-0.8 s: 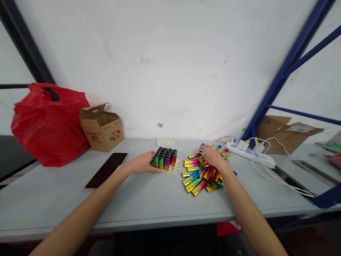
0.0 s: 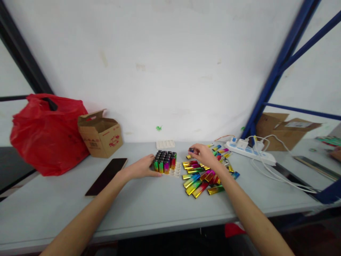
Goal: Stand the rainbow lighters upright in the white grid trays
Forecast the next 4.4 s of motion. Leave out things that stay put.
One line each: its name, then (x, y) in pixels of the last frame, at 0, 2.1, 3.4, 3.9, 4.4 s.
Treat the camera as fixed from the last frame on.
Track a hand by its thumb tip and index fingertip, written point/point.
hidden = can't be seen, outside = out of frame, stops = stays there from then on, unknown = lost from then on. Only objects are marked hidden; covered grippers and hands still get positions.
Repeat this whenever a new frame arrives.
blue-gold rainbow lighter: (193, 151) (173, 167) stops
silver-gold rainbow lighter: hidden hidden (207, 150) (204, 147) (190, 149)
right hand: (190, 152)/(190, 151) (169, 166)/(178, 167) (209, 149)/(205, 146) (204, 145)/(205, 146) (189, 147)/(188, 146)

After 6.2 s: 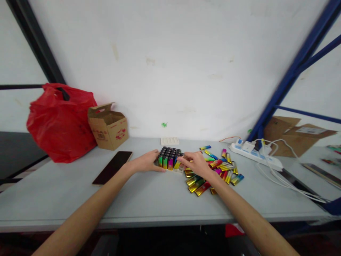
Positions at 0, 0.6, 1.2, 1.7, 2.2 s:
silver-gold rainbow lighter: (178, 164) (176, 165) (176, 165) (171, 162) (171, 163)
right hand: (177, 159)/(185, 166) (187, 152)/(191, 159) (195, 153)/(195, 151) (194, 142)/(191, 145) (192, 143)/(197, 155)

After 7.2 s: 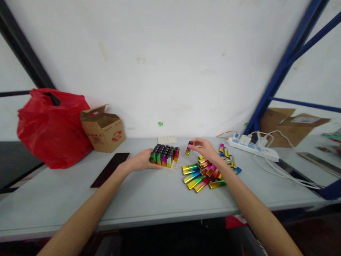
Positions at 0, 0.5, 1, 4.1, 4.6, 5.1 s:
magenta-gold rainbow lighter: (189, 148) (190, 146) (188, 149) hidden (176, 157) hidden
green-gold rainbow lighter: hidden hidden hidden (190, 142) (187, 149) (187, 147)
right hand: (188, 145)/(190, 145) (183, 145)/(188, 151) (182, 147)/(188, 153) (193, 139)/(193, 141) (180, 147)/(186, 156) (182, 146)/(184, 153)

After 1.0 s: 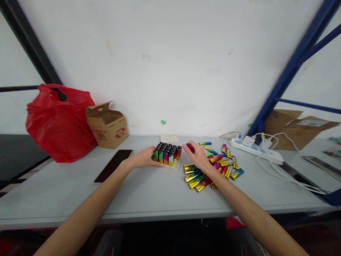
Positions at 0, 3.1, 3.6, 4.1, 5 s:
magenta-gold rainbow lighter: (190, 148) hidden (178, 155) hidden hidden
green-gold rainbow lighter: hidden (192, 141) (189, 148) (189, 146) (178, 159)
right hand: (184, 145)/(189, 152) (195, 138)/(195, 140) (182, 145)/(188, 154) (184, 145)/(186, 152) (176, 158)/(179, 160)

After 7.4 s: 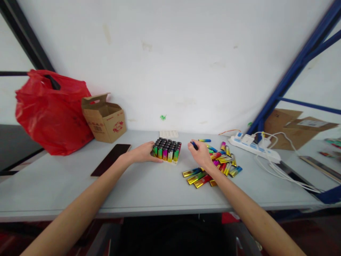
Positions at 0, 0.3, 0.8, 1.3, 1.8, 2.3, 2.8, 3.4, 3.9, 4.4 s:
white grid tray with lighters: (166, 156) (166, 155) (166, 156) (166, 156) (166, 155) (167, 152) (177, 139) stops
empty white grid tray: (169, 134) (169, 134) (169, 134) (169, 134) (169, 134) (187, 142) (197, 140) (180, 155) stops
silver-gold rainbow lighter: (170, 155) (170, 155) (170, 155) (170, 156) (170, 156) (172, 152) (178, 144) (183, 137) stops
blue-gold rainbow lighter: (194, 145) (191, 143) (183, 151) (175, 158) (175, 157) (177, 152) (182, 145) (187, 137) stops
blue-gold rainbow lighter: (205, 141) (205, 141) (205, 141) (205, 141) (205, 141) (205, 141) (204, 140) (204, 140) (201, 136) (191, 137)
left hand: (162, 162)/(164, 150) (161, 162)/(164, 150) (161, 162)/(164, 151) (162, 162)/(162, 152) (162, 162)/(162, 152) (166, 158)/(161, 152) (178, 144)/(173, 139) (168, 162)/(168, 149) (171, 163)/(168, 150) (173, 165)/(171, 152)
right hand: (188, 144)/(193, 151) (186, 142)/(186, 147) (178, 153)/(181, 157) (177, 153)/(183, 160) (182, 143)/(175, 136) (194, 148)/(194, 148) (204, 148)/(206, 149) (205, 139)/(201, 139) (202, 138)/(202, 136) (191, 133)/(190, 137)

